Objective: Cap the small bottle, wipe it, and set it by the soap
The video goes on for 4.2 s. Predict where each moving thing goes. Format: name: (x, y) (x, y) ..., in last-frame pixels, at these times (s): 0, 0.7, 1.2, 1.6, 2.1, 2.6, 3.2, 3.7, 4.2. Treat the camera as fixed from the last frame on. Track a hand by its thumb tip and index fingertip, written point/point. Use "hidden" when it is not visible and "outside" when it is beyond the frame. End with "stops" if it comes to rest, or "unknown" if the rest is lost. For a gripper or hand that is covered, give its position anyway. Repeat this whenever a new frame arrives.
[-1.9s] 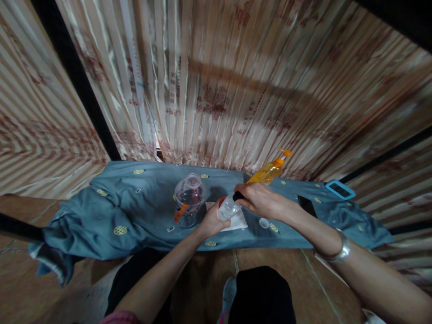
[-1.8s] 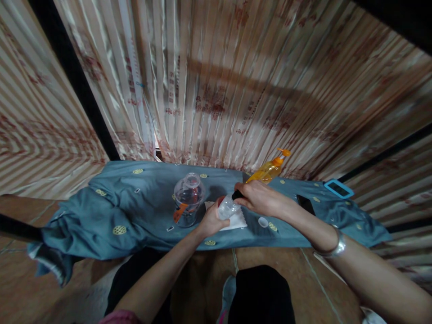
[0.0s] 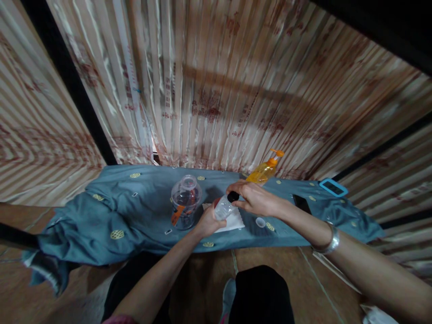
right hand: (231, 205)/(225, 195) (231, 202)/(229, 197) (232, 204)/(227, 194) (230, 200)/(233, 196) (228, 205)/(228, 192) (226, 200)/(235, 196) (228, 201)/(234, 196) (230, 190)/(233, 189) unknown

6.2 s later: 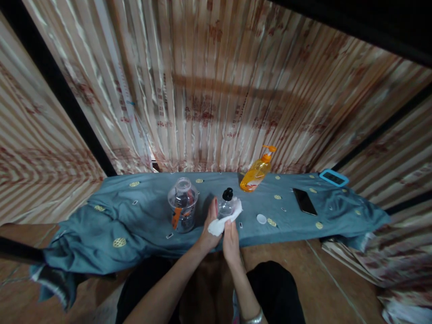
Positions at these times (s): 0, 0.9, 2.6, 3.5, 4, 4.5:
small clear bottle with pink label: (225, 208) (225, 212) (225, 209) (259, 193) stops
black bottle cap: (227, 194) (231, 199) (234, 193) (268, 178) (268, 173) (268, 174)
white tissue: (224, 221) (236, 202) (224, 225) (221, 214) (225, 217) (223, 219)
left hand: (229, 220)/(219, 198) (223, 227)/(221, 207) (230, 217)/(216, 201) (253, 214)/(245, 193) (233, 225)/(233, 209) (219, 232)/(222, 220)
right hand: (228, 218)/(226, 209) (235, 192)/(230, 201) (220, 208)/(222, 207) (249, 196)/(255, 195) (252, 190)/(258, 189) unknown

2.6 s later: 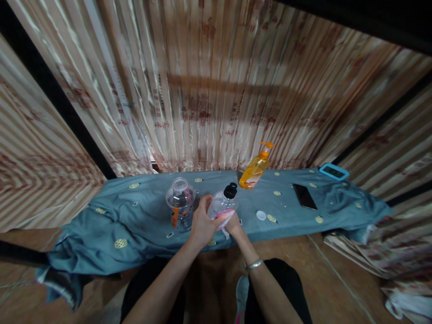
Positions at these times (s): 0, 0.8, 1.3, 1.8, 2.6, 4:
small clear bottle with pink label: (222, 207) (257, 190) (257, 184) (255, 187) (253, 192) (253, 192)
black bottle cap: (230, 191) (265, 175) stops
white tissue: (224, 223) (220, 212) (224, 215) (222, 217) (221, 221) (221, 221)
left hand: (228, 215)/(214, 200) (252, 211)/(243, 190) (232, 223)/(232, 206) (219, 230)/(222, 218) (196, 211)/(152, 189) (197, 210)/(177, 191)
right hand: (220, 207)/(221, 205) (248, 193)/(254, 192) (251, 187)/(257, 186) unknown

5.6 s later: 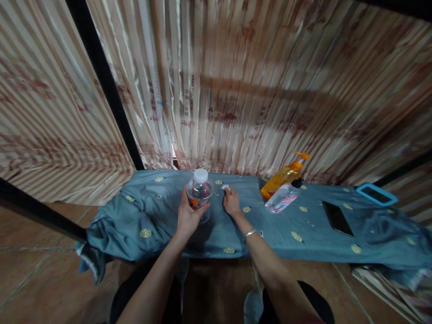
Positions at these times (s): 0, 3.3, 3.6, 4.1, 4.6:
white tissue: (225, 188) (251, 194) (217, 213) (248, 210) (253, 222)
right hand: (220, 197)/(222, 189) (237, 196)/(241, 190) (214, 228)/(213, 216) (237, 222)/(239, 213) (249, 218)/(248, 209)

